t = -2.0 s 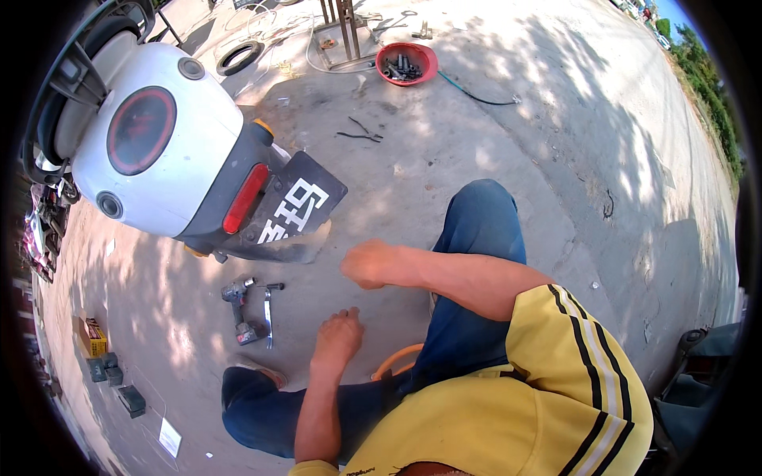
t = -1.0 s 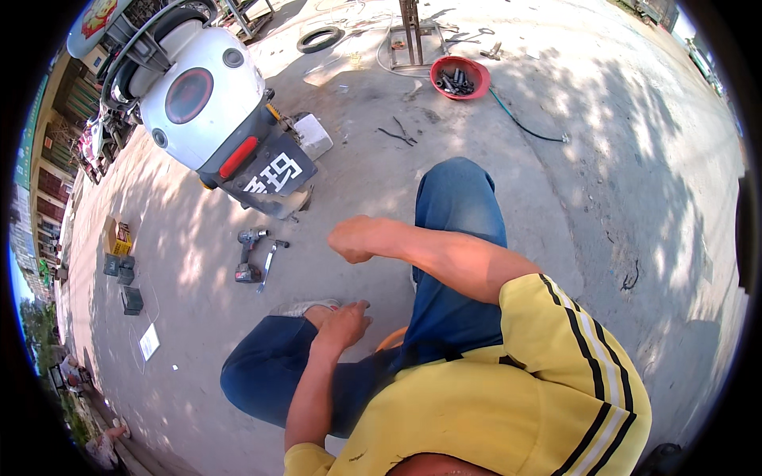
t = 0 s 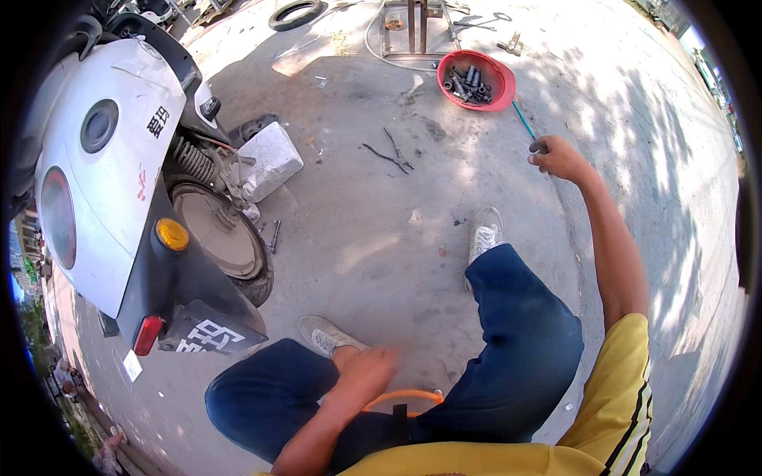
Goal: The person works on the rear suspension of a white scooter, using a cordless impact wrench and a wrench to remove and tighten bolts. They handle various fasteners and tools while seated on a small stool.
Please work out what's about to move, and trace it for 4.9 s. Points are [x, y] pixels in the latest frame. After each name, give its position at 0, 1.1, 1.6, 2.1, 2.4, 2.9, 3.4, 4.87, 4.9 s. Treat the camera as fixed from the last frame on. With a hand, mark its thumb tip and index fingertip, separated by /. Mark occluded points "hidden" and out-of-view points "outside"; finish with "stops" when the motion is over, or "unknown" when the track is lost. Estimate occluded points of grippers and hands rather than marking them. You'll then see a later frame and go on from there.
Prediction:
red hard hat holding sockets: [475, 81] [459, 83] [446, 97] [456, 97] stops
small orange stool: [405, 405] [405, 405] [405, 405] [404, 392] [407, 403] [429, 411] [425, 401] [429, 410] [429, 410]
left hand: [394, 370]/[391, 356] [375, 326]/[368, 319] [383, 361]/[374, 355] [389, 361]/[381, 358] [421, 376]/[418, 375] [451, 408]/[453, 409] [449, 386]/[451, 388] [462, 359]/[462, 361] [462, 360]/[462, 362]
right hand: [532, 160]/[534, 153] [466, 120]/[466, 120] [453, 141]/[451, 144] [456, 139]/[452, 145] [461, 145]/[458, 154] [461, 153]/[459, 161] [447, 133]/[452, 112] [453, 158]/[457, 139] [453, 159]/[458, 139]

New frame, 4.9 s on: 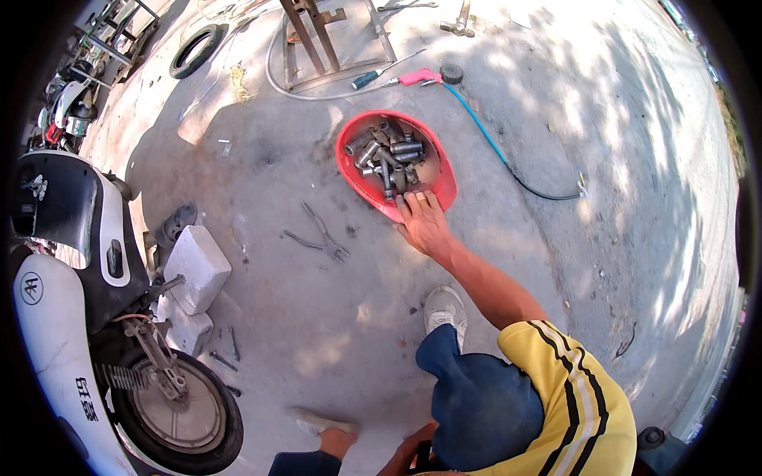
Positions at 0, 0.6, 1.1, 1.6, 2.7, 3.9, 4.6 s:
red hard hat holding sockets: [395, 163] [395, 163] [395, 163] [395, 163] [393, 157] [456, 167] [452, 169]
small orange stool: [423, 457] [421, 456] [425, 457] [425, 459] [443, 436] [427, 451] [416, 456]
right hand: [399, 226]/[402, 197] [399, 224]/[404, 197] [386, 206]/[388, 184] [370, 155]/[371, 119] [436, 149]/[440, 119] [445, 204]/[439, 203] [435, 216]/[429, 231]

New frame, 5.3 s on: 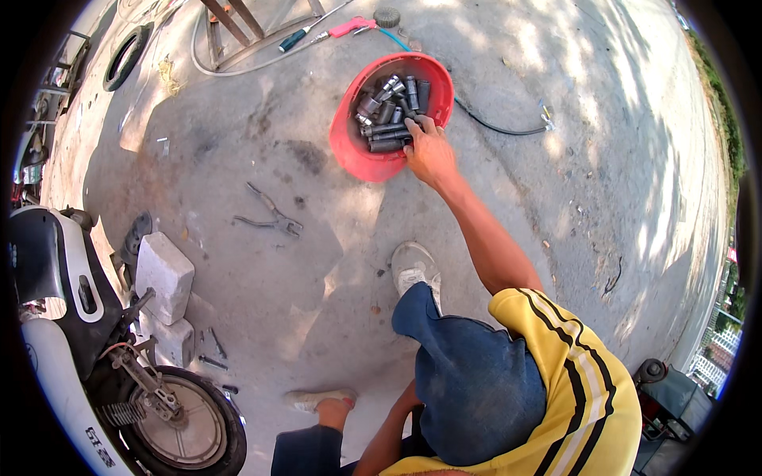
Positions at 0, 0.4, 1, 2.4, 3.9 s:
small orange stool: hidden hidden hidden [440, 399] outside
left hand: [442, 389]/[440, 374] [443, 389]/[441, 370] [444, 390]/[444, 378] [447, 379]/[444, 384] outside/[344, 473]
right hand: [410, 144]/[411, 117] [410, 143]/[409, 111] [398, 147]/[403, 121] [408, 114]/[420, 100] outside

